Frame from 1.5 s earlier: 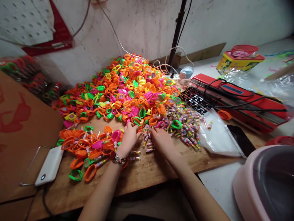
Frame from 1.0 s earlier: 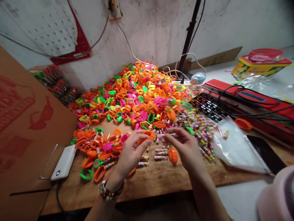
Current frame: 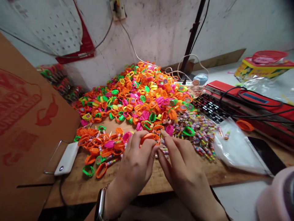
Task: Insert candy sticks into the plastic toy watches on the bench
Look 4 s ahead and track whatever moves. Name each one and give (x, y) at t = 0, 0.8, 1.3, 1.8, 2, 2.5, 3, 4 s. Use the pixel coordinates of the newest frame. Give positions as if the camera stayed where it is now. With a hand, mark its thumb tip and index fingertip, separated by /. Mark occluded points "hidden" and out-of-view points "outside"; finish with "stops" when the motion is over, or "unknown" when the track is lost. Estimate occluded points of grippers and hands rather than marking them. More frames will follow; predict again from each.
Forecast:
orange toy watch: (150, 138) (148, 156) (147, 164) (140, 160) (133, 171) (149, 179) (137, 159) (120, 174)
green toy watch: hidden hidden (130, 152) (130, 152) (130, 152) (128, 157) (129, 137) (114, 164)
yellow toy watch: hidden hidden (130, 160) (130, 160) (130, 160) (128, 156) (125, 144) (114, 154)
left hand: (154, 147)/(157, 146) (146, 157)/(148, 162) (149, 165)/(148, 158) (117, 149)/(106, 141) (129, 152)/(117, 141) (121, 152)/(116, 148) (112, 145)/(108, 136) unknown
right hand: (160, 150)/(161, 133) (151, 160)/(151, 161) (150, 168)/(154, 175) (147, 166)/(144, 151) (141, 165)/(137, 149) (144, 159)/(139, 157) (135, 151)/(132, 145) (129, 159)/(124, 149)

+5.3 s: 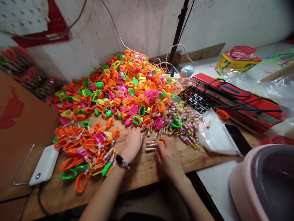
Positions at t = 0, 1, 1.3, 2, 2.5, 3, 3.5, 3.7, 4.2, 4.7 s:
green toy watch: (137, 120) (148, 131) (151, 137) (145, 157) (141, 156) (140, 157) (114, 141) stops
wrapped candy stick: hidden (159, 129) (162, 135) (150, 155) (147, 154) (129, 155) (116, 156) hidden hidden hidden
pink toy watch: (129, 122) (129, 122) (129, 122) (129, 122) (129, 122) (129, 122) (129, 122) (129, 121) (138, 128) (139, 132)
wrapped candy stick: hidden hidden hidden (133, 131) (133, 131) (133, 131) (130, 133) (134, 132) (149, 127) (147, 132)
left hand: (141, 133)/(141, 132) (145, 127)/(152, 122) (148, 133)/(155, 129) (145, 152)/(150, 150) (143, 151)/(147, 149) (140, 152)/(145, 149) (115, 139)/(117, 141) (129, 121)/(127, 124) (140, 133)/(141, 133) (141, 137)/(142, 140)
right hand: (158, 148)/(154, 141) (163, 134)/(157, 127) (164, 142)/(158, 129) (148, 159)/(151, 151) (147, 157)/(148, 148) (148, 156)/(151, 159) (133, 139)/(129, 132) (134, 133)/(131, 134) (150, 131)/(146, 125) (146, 138)/(146, 126)

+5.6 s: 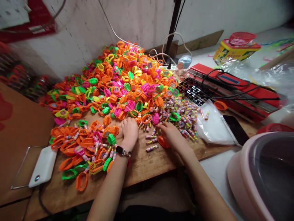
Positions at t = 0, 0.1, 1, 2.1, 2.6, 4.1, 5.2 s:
orange toy watch: hidden hidden (142, 130) (115, 130) (115, 130) (115, 130) hidden
orange toy watch: (164, 142) (164, 142) hidden hidden (167, 140) (146, 143) hidden
wrapped candy stick: hidden hidden hidden hidden (176, 128) (153, 145) hidden
left hand: (136, 123)/(135, 122) (138, 124)/(138, 124) (142, 132)/(136, 122) (123, 134)/(115, 127) (172, 144)/(165, 136) (147, 147)/(152, 149) (151, 120)/(148, 113)
right hand: (163, 130)/(158, 127) (158, 129)/(156, 127) (154, 136)/(149, 126) (156, 131)/(156, 126) (177, 128)/(175, 124) (155, 146)/(154, 138) (166, 124)/(162, 117)

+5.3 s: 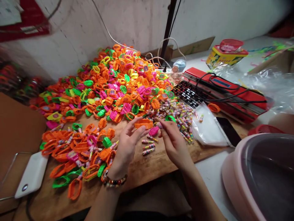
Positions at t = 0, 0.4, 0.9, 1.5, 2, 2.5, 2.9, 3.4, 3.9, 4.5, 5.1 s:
orange toy watch: (143, 124) (142, 133) (132, 150) hidden hidden hidden hidden hidden hidden hidden hidden
wrapped candy stick: (158, 124) (154, 132) hidden hidden hidden hidden hidden hidden hidden hidden hidden
orange toy watch: hidden hidden hidden hidden (139, 120) (142, 129) (141, 133) hidden hidden hidden hidden
wrapped candy stick: hidden hidden hidden hidden (152, 130) (152, 128) (148, 137) hidden hidden hidden hidden
orange toy watch: hidden hidden hidden hidden hidden hidden (150, 123) (150, 123) (150, 117) (144, 131) (142, 133)
left hand: (145, 126)/(142, 118) (146, 141)/(145, 138) (136, 152)/(136, 150) (136, 121)/(136, 122) (139, 128)/(138, 127) (144, 132)/(145, 132) (143, 135)/(143, 137) (126, 139)/(121, 133) (153, 120)/(150, 121) (148, 133)/(142, 124) (147, 135)/(141, 127)
right hand: (162, 129)/(156, 119) (156, 138)/(150, 125) (140, 150)/(143, 154) (151, 138)/(148, 137) (153, 132)/(149, 128) (153, 131)/(150, 126) (149, 136)/(149, 129) (144, 144)/(144, 136) (154, 136)/(150, 135) (158, 134)/(152, 125) (150, 139)/(151, 126)

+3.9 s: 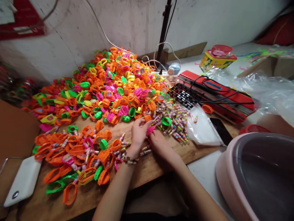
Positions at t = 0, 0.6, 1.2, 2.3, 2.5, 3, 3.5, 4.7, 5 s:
orange toy watch: (147, 118) (141, 132) (140, 135) (138, 143) (139, 144) (132, 148) (129, 148) (91, 145) hidden
wrapped candy stick: hidden (153, 132) (150, 133) (148, 143) (148, 146) (141, 147) (138, 147) (109, 145) hidden
left hand: (151, 122)/(147, 122) (145, 134)/(140, 126) (145, 137)/(139, 129) (142, 144)/(137, 138) (143, 145)/(137, 139) (137, 149)/(132, 142) (133, 149)/(129, 142) (100, 141)/(93, 138) (101, 135)/(95, 130)
right hand: (151, 137)/(147, 136) (155, 136)/(149, 126) (147, 141)/(148, 127) (146, 146)/(146, 136) (147, 145)/(148, 139) (142, 147)/(141, 144) (138, 147)/(138, 145) (122, 141)/(121, 129) (127, 121)/(125, 119)

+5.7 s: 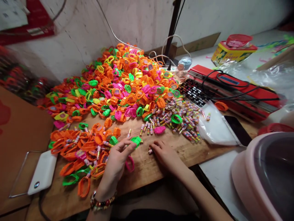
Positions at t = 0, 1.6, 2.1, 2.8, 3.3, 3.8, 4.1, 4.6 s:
green toy watch: (136, 142) hidden hidden (147, 145) (143, 143) (143, 146) (137, 148) (119, 136)
wrapped candy stick: (151, 151) hidden hidden (160, 146) (156, 146) (151, 148) (143, 144) (131, 139)

